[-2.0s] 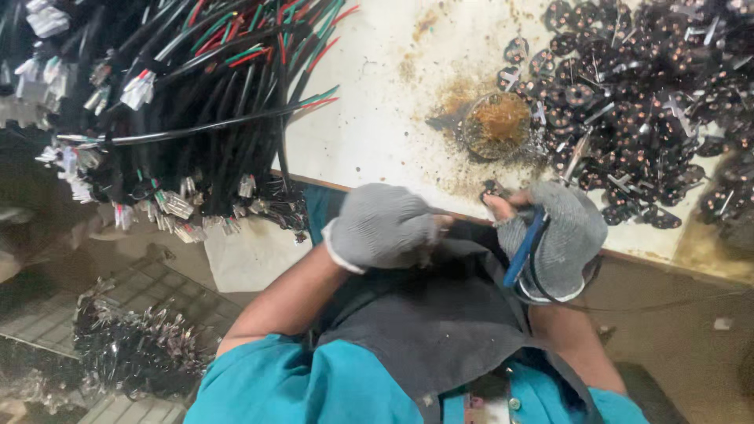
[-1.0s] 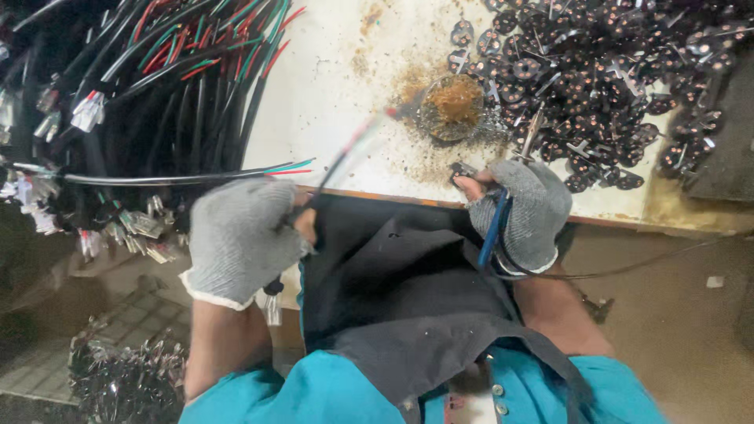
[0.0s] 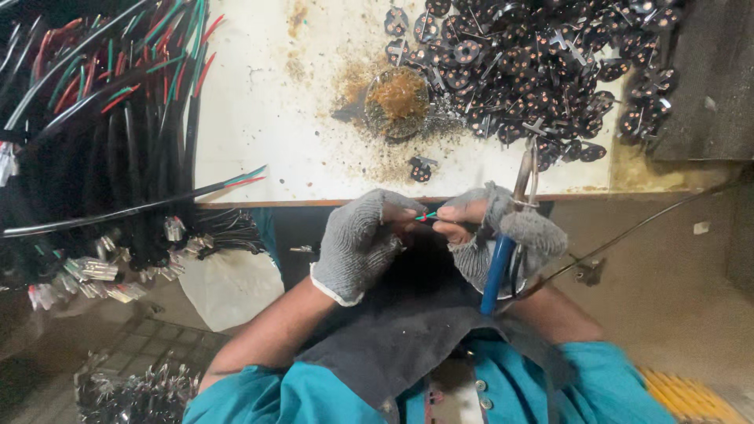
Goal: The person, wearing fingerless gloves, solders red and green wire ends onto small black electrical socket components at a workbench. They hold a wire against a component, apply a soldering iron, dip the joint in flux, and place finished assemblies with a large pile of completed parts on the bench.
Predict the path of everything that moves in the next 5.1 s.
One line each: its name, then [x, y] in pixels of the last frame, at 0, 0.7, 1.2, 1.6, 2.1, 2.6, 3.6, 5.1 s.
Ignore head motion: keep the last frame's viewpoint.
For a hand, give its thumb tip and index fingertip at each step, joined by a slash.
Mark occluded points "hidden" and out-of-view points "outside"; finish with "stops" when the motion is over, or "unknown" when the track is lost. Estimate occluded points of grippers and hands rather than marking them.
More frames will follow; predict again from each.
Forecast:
blue-handled soldering iron: [509, 226] [498, 233] [506, 227] [492, 198] [491, 198] [476, 188] [458, 195] [460, 247]
black cable with red and green wires: [379, 226] [380, 223] [378, 231] [375, 217] [378, 218] [323, 148] [348, 196] [386, 205]
left hand: [402, 229]/[405, 217] [405, 223]/[405, 218] [418, 237]/[424, 218] [410, 210]/[401, 205] [402, 218]/[406, 208] [366, 129]/[352, 136] [385, 179]/[372, 183] [401, 208]/[394, 191]
right hand: [442, 224]/[451, 218] [431, 218]/[436, 212] [437, 229]/[443, 229] [419, 217]/[435, 201] [421, 210]/[437, 203] [426, 177]/[444, 181] [412, 186]/[426, 171] [447, 243]/[443, 228]

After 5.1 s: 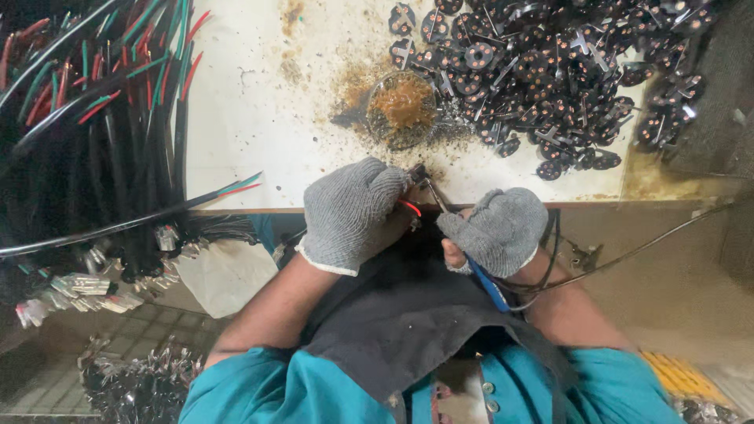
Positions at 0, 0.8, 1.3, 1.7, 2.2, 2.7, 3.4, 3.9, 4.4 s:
blue-handled soldering iron: [464, 245] [465, 242] [477, 244] [469, 244] [481, 235] [480, 228] [482, 225] [466, 239] [477, 241]
black cable with red and green wires: [389, 205] [390, 203] [390, 201] [391, 201] [391, 200] [393, 201] [398, 194] stops
left hand: [405, 211]/[398, 194] [409, 208]/[406, 194] [409, 208]/[401, 195] [408, 206]/[402, 193] [411, 204]/[405, 194] [410, 207]/[404, 194] [414, 196]/[406, 186] [416, 189]/[411, 173] [409, 186]/[412, 173]
right hand: [450, 241]/[446, 226] [452, 233]/[447, 221] [455, 240]/[452, 220] [453, 239]/[444, 231] [454, 236]/[458, 216] [444, 220]/[456, 193] [457, 196]/[463, 207] [447, 222]/[427, 217] [448, 218]/[456, 215]

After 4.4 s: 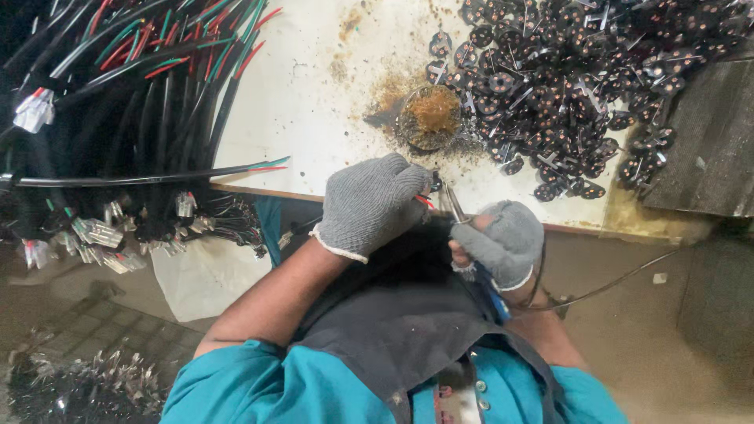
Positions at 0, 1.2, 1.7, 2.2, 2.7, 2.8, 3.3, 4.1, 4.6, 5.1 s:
blue-handled soldering iron: [475, 252] [483, 208] [501, 199] [501, 201] [512, 203] [514, 202] [512, 210] [511, 207] [510, 208] [492, 215]
black cable with red and green wires: [409, 198] [408, 200] [369, 209] [367, 213] [394, 206] [404, 205] [405, 218] [404, 209] stops
round black socket component: [434, 181] [433, 175] [445, 178] [449, 183] [457, 180] [453, 181] [448, 193] [441, 182] [440, 174] [444, 190]
left hand: [418, 195]/[423, 183] [424, 206]/[417, 191] [489, 376]/[517, 369] unknown
right hand: [451, 228]/[458, 226] [421, 213]/[438, 189] [440, 195]/[449, 193] [438, 206]/[454, 197] [450, 204]/[475, 192] [450, 199]/[471, 190] [446, 220]/[459, 217] [444, 217]/[459, 199] [442, 219]/[461, 199] [433, 206]/[440, 206]

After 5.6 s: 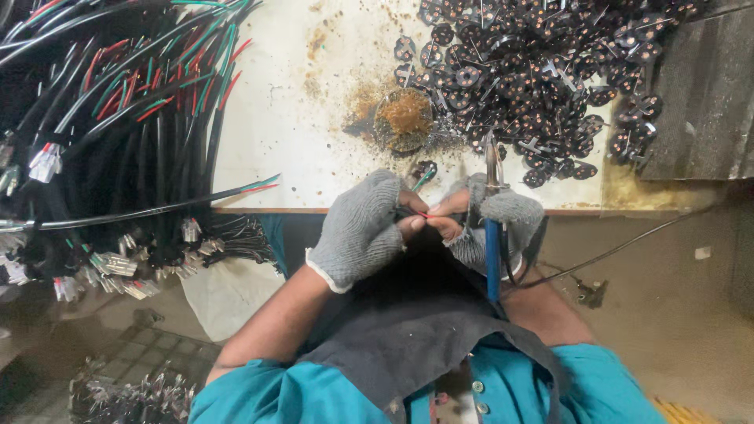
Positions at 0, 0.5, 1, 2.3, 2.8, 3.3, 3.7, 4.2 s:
blue-handled soldering iron: [491, 219] [498, 229] [501, 207] [485, 216] [447, 210] [450, 206] [450, 206] [470, 248]
black cable with red and green wires: [395, 213] [382, 221] [346, 134] [371, 223] [390, 220] [389, 203] [392, 202] [398, 199]
round black socket component: [424, 171] [401, 174] [343, 75] [409, 180] [415, 184] [409, 184] [409, 182] [417, 182]
left hand: [416, 224]/[415, 209] [404, 217]/[391, 212] [370, 136]/[359, 130] [388, 234]/[374, 226] [404, 228]/[398, 217] [404, 196]/[395, 191] [406, 191]/[396, 192] [406, 189]/[399, 187]
right hand: [430, 215]/[438, 214] [440, 204]/[448, 209] [442, 186]/[448, 188] [425, 206]/[442, 184] [419, 194]/[411, 188] [413, 196]/[421, 184] [411, 194]/[420, 184] [433, 240]/[437, 216]

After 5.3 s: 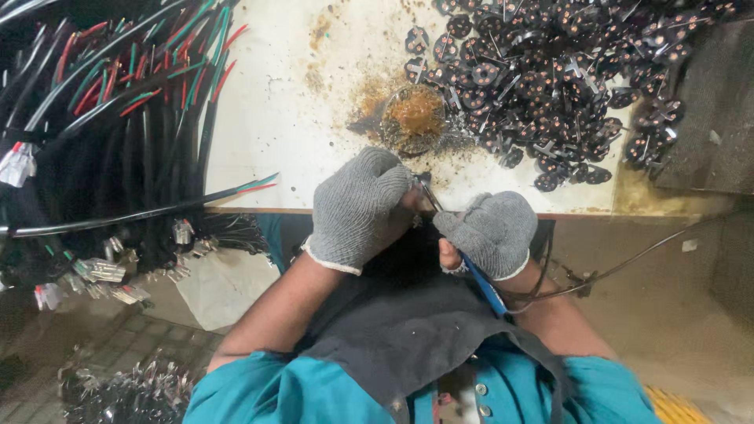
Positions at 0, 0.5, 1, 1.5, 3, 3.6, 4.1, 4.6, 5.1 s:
blue-handled soldering iron: [462, 251] [474, 249] [466, 254] [473, 252] [491, 202] [471, 201] [554, 177] [569, 183] [549, 194]
right hand: [447, 238]/[440, 223] [449, 243]/[446, 222] [450, 243]/[441, 226] [450, 250]/[446, 234] [441, 185]/[439, 176] [436, 183]/[432, 174] [497, 156]/[536, 152] [516, 156]/[525, 156] [499, 169]/[504, 169]

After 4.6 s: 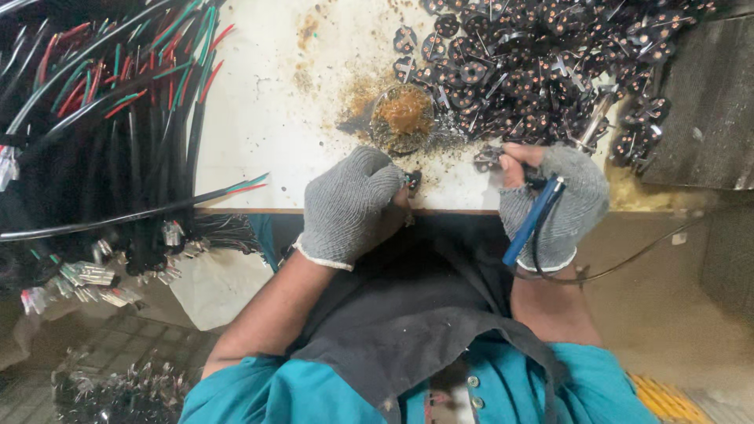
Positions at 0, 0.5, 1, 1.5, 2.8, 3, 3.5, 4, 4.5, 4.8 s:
blue-handled soldering iron: [557, 180] [538, 191] [488, 209] [497, 186] [466, 214] [468, 203] [482, 197] [477, 190] [485, 191] [475, 190]
round black socket component: [488, 157] [493, 156] [467, 156] [463, 166] [433, 191] [438, 190] [440, 180] [437, 180] stops
right hand: [505, 154]/[515, 154] [489, 166]/[493, 167] [456, 181]/[458, 178] [455, 169]/[467, 165] [431, 203]/[436, 202] [430, 197]/[439, 184] [434, 181]/[436, 163] [429, 183]/[432, 168] [436, 179]/[438, 164] [431, 180]/[432, 164]

